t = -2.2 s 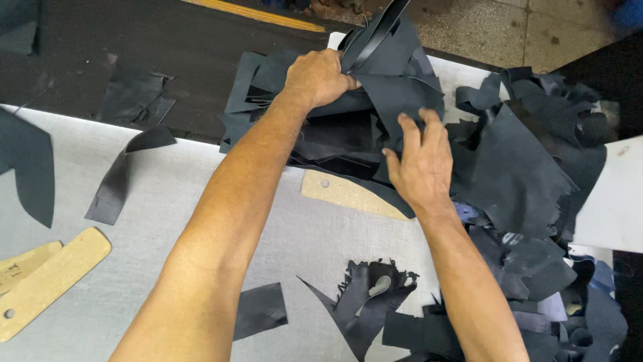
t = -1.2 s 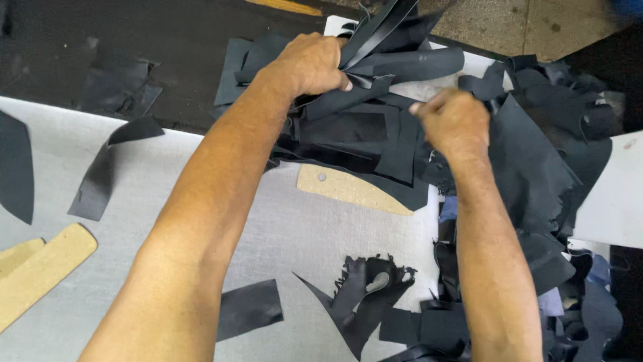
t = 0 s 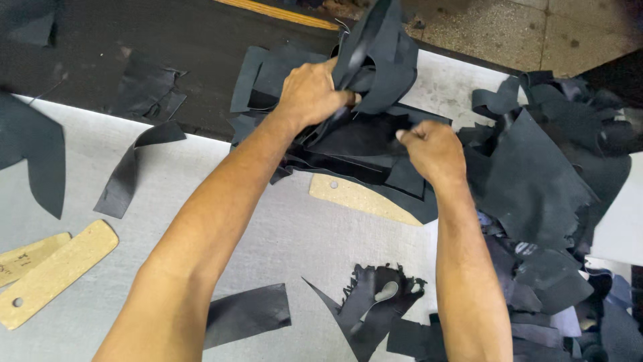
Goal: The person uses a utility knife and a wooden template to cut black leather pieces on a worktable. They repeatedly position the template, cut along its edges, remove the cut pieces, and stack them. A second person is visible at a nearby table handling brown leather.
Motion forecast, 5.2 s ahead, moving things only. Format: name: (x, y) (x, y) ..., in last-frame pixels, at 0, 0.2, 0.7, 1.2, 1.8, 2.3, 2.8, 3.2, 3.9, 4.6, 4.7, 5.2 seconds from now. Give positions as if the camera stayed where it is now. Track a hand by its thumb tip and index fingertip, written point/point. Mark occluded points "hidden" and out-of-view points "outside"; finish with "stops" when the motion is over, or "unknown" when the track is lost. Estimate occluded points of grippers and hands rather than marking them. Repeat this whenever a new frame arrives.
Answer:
stack of large black leather pieces: (347, 70) (348, 93) (356, 87) (356, 90) (360, 69) (361, 77) (361, 77) (356, 73) (219, 35) (55, 95) (40, 123) (19, 159)
long dark leather panel: hidden hidden hidden hidden hidden hidden hidden hidden (330, 123) (352, 129) (353, 129) (512, 94)
left hand: (358, 102)/(344, 75) (366, 142)/(346, 103) (360, 121)/(352, 89) (364, 132)/(350, 95) (361, 106)/(343, 79) (362, 116)/(347, 72) (368, 115)/(348, 77) (359, 114)/(345, 83) outside outside/(15, 28) outside/(5, 50) outside/(3, 117)
right hand: (400, 132)/(405, 141) (403, 108)/(398, 112) (398, 155)/(393, 143) (393, 133)/(394, 127) (387, 167)/(384, 151) (376, 167)/(378, 162) (376, 133)/(383, 134) (382, 97)/(388, 93) (382, 162)/(375, 152) (255, 121)/(266, 102) (264, 111)/(280, 101) (559, 70)/(597, 44)

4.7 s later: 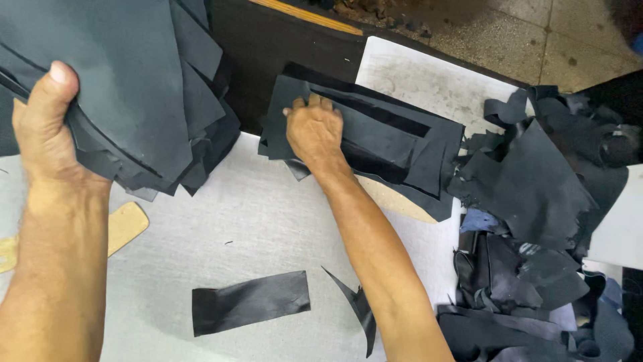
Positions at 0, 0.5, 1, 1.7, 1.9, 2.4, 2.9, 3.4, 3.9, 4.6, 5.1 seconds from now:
stack of large black leather pieces: (121, 90) (108, 118) (62, 98) (339, 123) (339, 124) (332, 168) stops
long dark leather panel: (367, 136) (518, 110) (372, 132) hidden hidden hidden hidden hidden hidden hidden hidden
left hand: (71, 73)/(81, 27) (37, 141)/(73, 86) (25, 106)/(28, 60) (348, 139)/(363, 115) (334, 176)/(352, 128) (229, 245)/(241, 210) (210, 338)/(204, 329) (204, 339)/(202, 331) (190, 341)/(186, 335) outside outside
right hand: (287, 111)/(302, 104) (563, 90)/(597, 69) (333, 159)/(342, 115) (424, 346)/(428, 338) (425, 346)/(428, 337) (432, 334)/(435, 327) (429, 315)/(436, 305) (433, 312)/(439, 302) outside outside outside

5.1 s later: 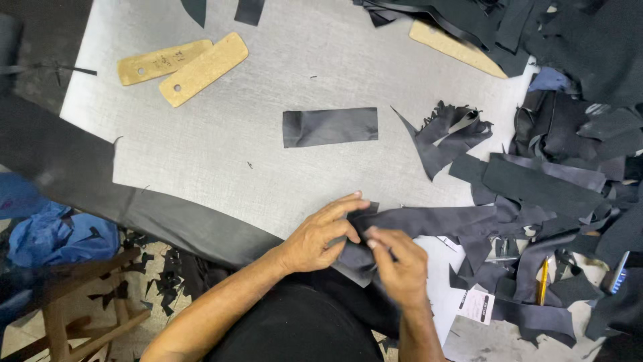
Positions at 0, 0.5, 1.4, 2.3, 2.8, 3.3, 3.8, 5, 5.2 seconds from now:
bundle of small black leather strips: (357, 246) (335, 243) (329, 244) (331, 273) (322, 257) (332, 261) (338, 261) (340, 246) (354, 257)
dark green leather strip: (492, 175) (492, 175) (492, 175) (492, 175) (492, 175) (492, 175) (373, 207) hidden hidden
grey-black leather strip: hidden hidden (415, 182) (415, 182) (414, 183) (399, 189) hidden hidden hidden
purplish black leather strip: hidden hidden (528, 188) (528, 188) (528, 188) (528, 188) (528, 188) (484, 222) (455, 232)
left hand: (339, 241)/(349, 240) (330, 248)/(341, 229) (311, 249)/(322, 243) (326, 277)/(338, 271) (314, 258)/(324, 240) (318, 257)/(335, 254) (322, 265)/(343, 246) (335, 255)/(355, 237) (344, 261)/(365, 235)
right hand: (385, 238)/(386, 226) (391, 227)/(389, 220) (354, 242)/(350, 233) (369, 251)/(371, 237) (394, 202)/(393, 190) (415, 205)/(423, 205) (413, 218)/(419, 219) (522, 221)/(530, 218) (425, 240)/(423, 236)

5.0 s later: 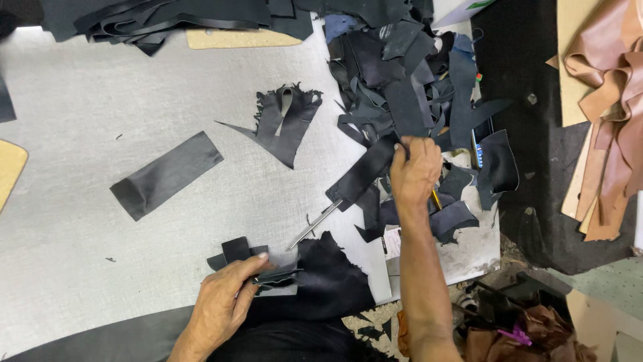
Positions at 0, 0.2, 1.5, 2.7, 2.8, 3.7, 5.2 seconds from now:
bundle of small black leather strips: (261, 269) (276, 272) (270, 266) (259, 294) (259, 298) (275, 306) (308, 286)
purplish black leather strip: (364, 171) (334, 202) hidden hidden hidden hidden hidden
angular purplish leather offcut: (370, 206) (370, 206) (367, 186) hidden hidden hidden hidden
left hand: (262, 280)/(269, 254) (270, 282)/(273, 248) (248, 268)/(263, 261) (240, 303)/(263, 290) (238, 314)/(263, 297) (256, 303)/(270, 304) (278, 289)/(291, 245)
right hand: (397, 148)/(400, 143) (326, 218)/(323, 215) (345, 198)/(340, 185) (383, 208)/(385, 201) (342, 217)/(342, 207) (304, 270)/(300, 258) (421, 224)/(421, 221)

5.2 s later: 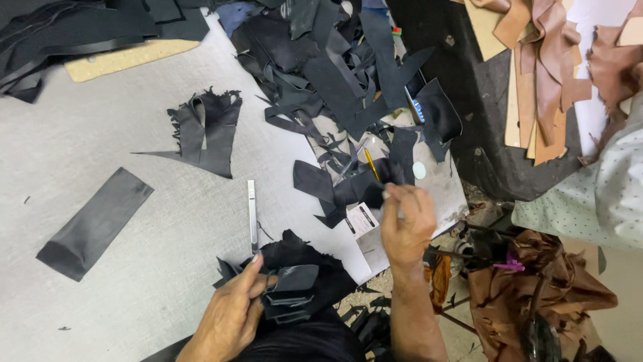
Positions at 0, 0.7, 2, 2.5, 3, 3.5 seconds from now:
bundle of small black leather strips: (286, 290) (251, 291) (254, 290) (251, 331) (212, 320) (216, 288)
wide dark leather strip: (334, 88) (334, 88) (333, 87) (185, 239) (181, 244) hidden
left hand: (260, 302)/(256, 256) (231, 301)/(247, 284) (227, 322)/(247, 288) (241, 356)/(241, 334) (188, 347)/(195, 309) (188, 325)/(208, 286)
right hand: (381, 195)/(380, 192) (415, 146)/(427, 140) (348, 105)/(361, 86) (226, 255)/(206, 242) (234, 218)/(236, 212) (369, 119)/(371, 90)

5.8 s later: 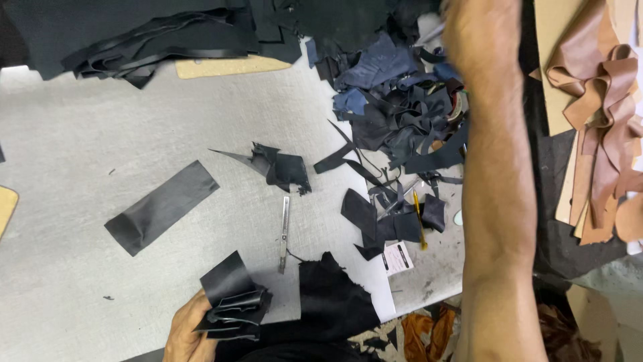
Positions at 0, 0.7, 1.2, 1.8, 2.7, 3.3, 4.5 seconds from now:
bundle of small black leather strips: (234, 302) (241, 303) (229, 320) (247, 327) (275, 320) (259, 325) (252, 325)
wide dark leather strip: (227, 279) (234, 278) (217, 294) (246, 304) hidden hidden hidden
bunch of dark leather scraps: (432, 30) (519, 121) (312, 217) stops
diamond-shaped black leather piece: (359, 211) (359, 211) (359, 211) (328, 238) (278, 281) (270, 286) (264, 286)
short black leather strip: (399, 227) (399, 227) (399, 227) (399, 227) (399, 227) (418, 227) (447, 242)
left hand: (223, 312)/(229, 290) (235, 320)/(237, 295) (217, 341)/(221, 311) (241, 348)/(246, 324) (250, 331)/(272, 318) (233, 338)/(249, 326) (234, 334)/(244, 322)
right hand: (469, 11)/(459, 0) (547, 136)/(546, 125) (400, 213)/(397, 200) (343, 217)/(338, 208) (301, 298)/(298, 294) (455, 226)/(458, 216) (469, 195)/(477, 193)

